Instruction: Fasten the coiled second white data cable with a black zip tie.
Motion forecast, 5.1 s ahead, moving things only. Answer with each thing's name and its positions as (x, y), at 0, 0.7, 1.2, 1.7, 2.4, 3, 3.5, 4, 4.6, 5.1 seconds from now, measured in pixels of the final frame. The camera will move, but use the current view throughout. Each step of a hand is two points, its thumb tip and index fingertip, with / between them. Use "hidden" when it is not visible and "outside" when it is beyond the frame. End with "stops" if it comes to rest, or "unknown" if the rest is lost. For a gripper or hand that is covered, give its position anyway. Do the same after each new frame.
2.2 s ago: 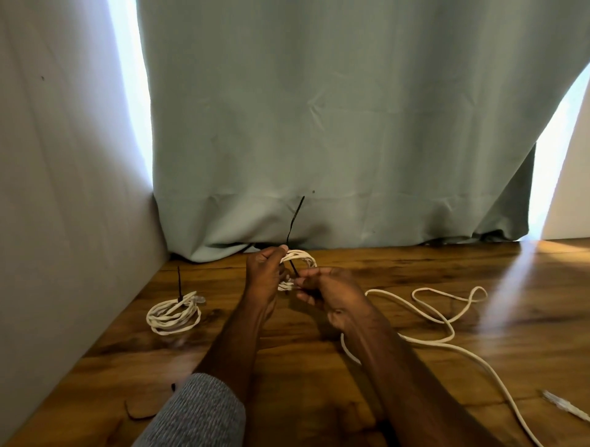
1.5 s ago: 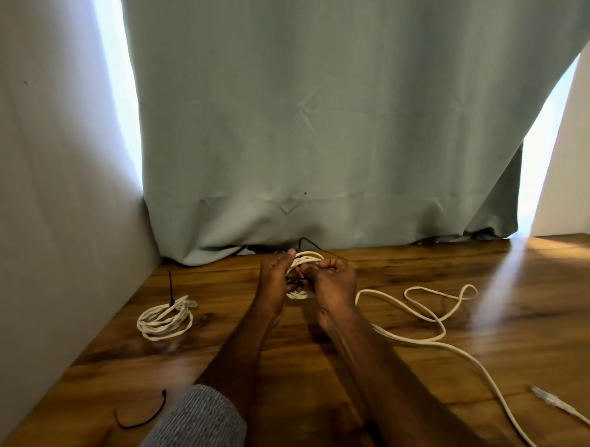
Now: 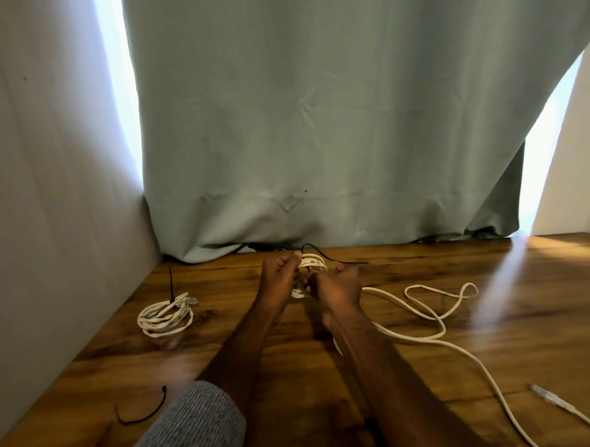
coiled white data cable: (308, 272) (304, 268) (299, 272) (304, 277) (287, 274) (288, 271) (291, 261) (289, 261) (298, 267) (308, 286)
black zip tie: (315, 249) (317, 246) (312, 244) (312, 246) (294, 251) (300, 247) (286, 252) (281, 255) (291, 262) (321, 262)
left hand: (299, 255)/(310, 259) (292, 254)/(301, 259) (295, 256)/(302, 266) (294, 256)/(303, 260) (275, 255)/(286, 260) (274, 253)/(283, 261) (279, 249)/(289, 254) (276, 248)/(286, 249) (283, 247)/(286, 256) (299, 259)/(299, 270)
right hand: (309, 276)/(329, 263) (302, 272)/(306, 267) (299, 268)/(312, 264) (323, 255)/(317, 257) (310, 256)/(301, 262) (311, 256)/(306, 260) (288, 273)/(283, 278) (284, 273)/(283, 262) (316, 248)/(307, 272) (337, 243)/(328, 256)

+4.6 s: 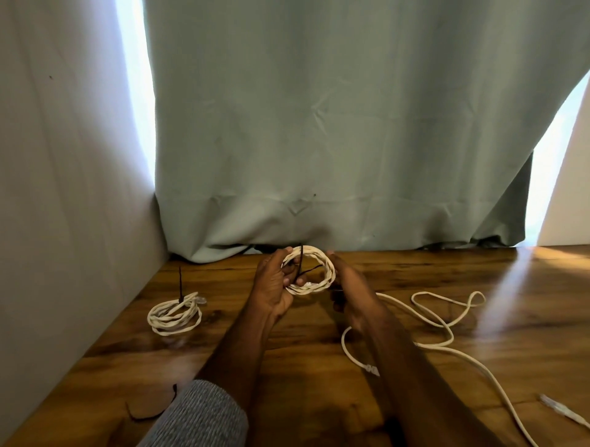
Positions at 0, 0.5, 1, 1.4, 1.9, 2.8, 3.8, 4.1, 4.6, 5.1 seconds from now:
coiled white data cable: (308, 270) (317, 289) (330, 308) (324, 302) (327, 302) (332, 299) (302, 278) (302, 276) (298, 275) (307, 271)
black zip tie: (301, 265) (330, 266) (341, 275) (326, 268) (334, 265) (338, 252) (303, 268) (300, 282) (296, 280) (306, 262)
left hand: (293, 250)/(296, 259) (309, 262)/(309, 274) (330, 277)/(331, 290) (320, 273)/(323, 284) (323, 272)/(328, 280) (327, 273)/(332, 282) (295, 263)/(304, 265) (296, 258)/(303, 260) (292, 255)/(298, 259) (301, 252)/(307, 257)
right hand: (327, 252)/(317, 275) (347, 248)/(337, 260) (332, 246)/(332, 265) (329, 269)/(323, 262) (331, 263)/(329, 260) (348, 232)/(345, 233) (301, 294)/(298, 294) (296, 274)/(294, 279) (300, 278)/(299, 268) (314, 269)/(317, 264)

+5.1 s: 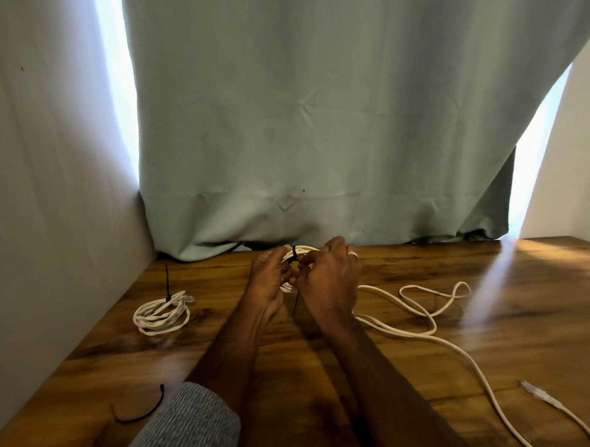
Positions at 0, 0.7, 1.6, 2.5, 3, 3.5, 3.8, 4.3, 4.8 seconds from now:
coiled white data cable: (296, 267) (305, 272) (321, 295) (322, 305) (321, 303) (318, 297) (305, 290) stops
black zip tie: (295, 258) (304, 256) (322, 272) (323, 264) (324, 272) (318, 269) (303, 268) (301, 272) (306, 269)
left hand: (290, 248)/(296, 253) (296, 248)/(301, 258) (315, 264)/(321, 274) (318, 275)/(318, 286) (315, 276)/(326, 281) (315, 263)/(319, 278) (297, 266)/(304, 269) (296, 262)/(300, 267) (301, 259)/(303, 269)
right hand: (303, 264)/(307, 260) (310, 260)/(300, 253) (319, 269)/(316, 260) (321, 259)/(321, 256) (317, 277)/(324, 273) (315, 263)/(318, 262) (301, 278)/(304, 272) (302, 276)/(301, 266) (308, 271)/(308, 278)

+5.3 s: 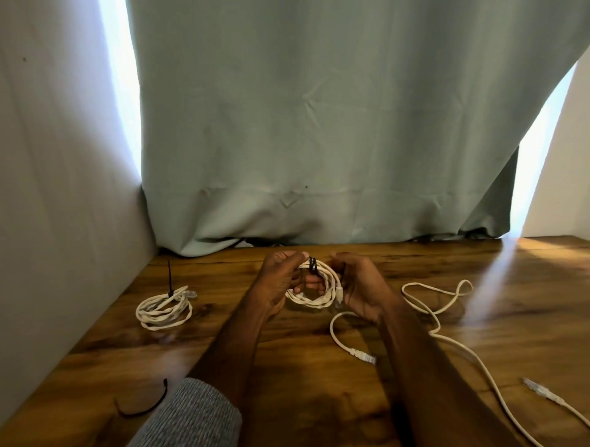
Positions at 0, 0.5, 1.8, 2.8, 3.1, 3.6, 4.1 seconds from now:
coiled white data cable: (314, 284) (323, 295) (310, 288) (303, 287) (304, 290) (305, 285) (315, 285)
black zip tie: (313, 266) (325, 274) (308, 264) (305, 258) (301, 255) (307, 253) (320, 254)
left hand: (307, 255)/(308, 266) (320, 264)/(320, 276) (299, 260)/(304, 269) (302, 258)/(312, 259) (299, 257)/(307, 250) (300, 250)/(308, 252) (313, 251)/(322, 253)
right hand: (326, 262)/(309, 272) (328, 284)/(319, 280) (311, 259)/(314, 258) (305, 261)/(305, 257) (302, 263)/(303, 255) (309, 254)/(307, 249) (325, 246)/(323, 243)

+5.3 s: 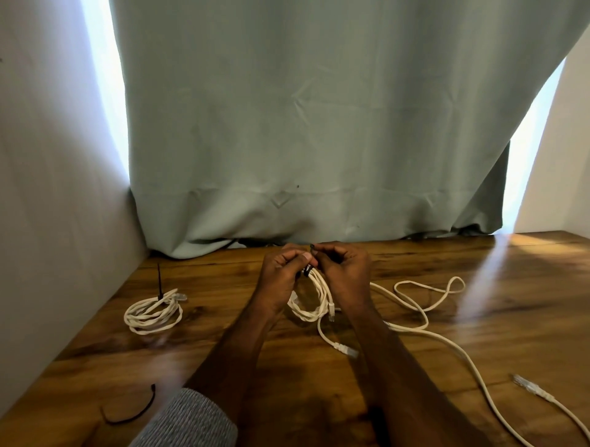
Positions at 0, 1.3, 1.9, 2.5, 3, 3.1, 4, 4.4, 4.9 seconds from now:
coiled white data cable: (311, 294) (301, 294) (301, 300) (306, 291) (314, 291) (314, 292) (299, 274) (296, 277) (258, 287)
black zip tie: (308, 265) (295, 266) (302, 272) (313, 262) (323, 258) (324, 256) (311, 247) (306, 255) (263, 281)
left hand: (307, 255)/(315, 262) (296, 253)/(304, 265) (302, 261)/(311, 268) (310, 257)/(316, 245) (314, 268)/(318, 267) (317, 270)/(322, 266) (302, 263)/(307, 258) (302, 271)/(307, 265) (258, 281)/(263, 277)
right hand: (316, 251)/(313, 243) (306, 257)/(302, 249) (309, 251)/(307, 250) (323, 241)/(319, 243) (339, 229)/(335, 230) (336, 230)/(333, 230) (308, 254)/(307, 257) (307, 261)/(303, 264) (260, 283)/(260, 279)

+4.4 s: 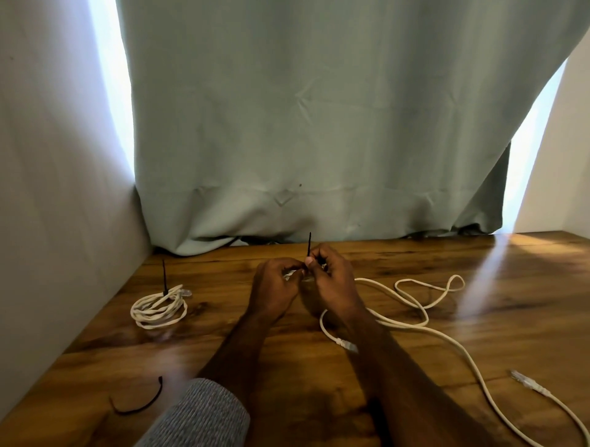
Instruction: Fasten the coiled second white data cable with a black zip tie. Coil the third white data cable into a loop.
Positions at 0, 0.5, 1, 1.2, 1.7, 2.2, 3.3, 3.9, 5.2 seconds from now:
coiled white data cable: (300, 274) (262, 284) (195, 292) (194, 294) (219, 298) stops
black zip tie: (309, 253) (266, 278) (213, 309) (190, 323) (193, 322) stops
long white data cable: (418, 325) (418, 325) (418, 325) (418, 325) (418, 325) (431, 308) (405, 304) (398, 307) (412, 298)
left hand: (304, 269)/(309, 263) (262, 277)/(267, 274) (188, 286)/(204, 277) (183, 293)/(197, 289) (233, 295)/(241, 294) (357, 322)/(322, 325) (304, 251)/(324, 266) (288, 226)/(307, 222) (306, 250)/(297, 275)
right hand: (309, 259)/(305, 261) (263, 280)/(264, 276) (211, 299)/(208, 293) (196, 313)/(195, 305) (255, 302)/(247, 305) (355, 319)/(357, 304) (329, 261)/(326, 255) (310, 289)/(313, 285) (338, 270)/(341, 270)

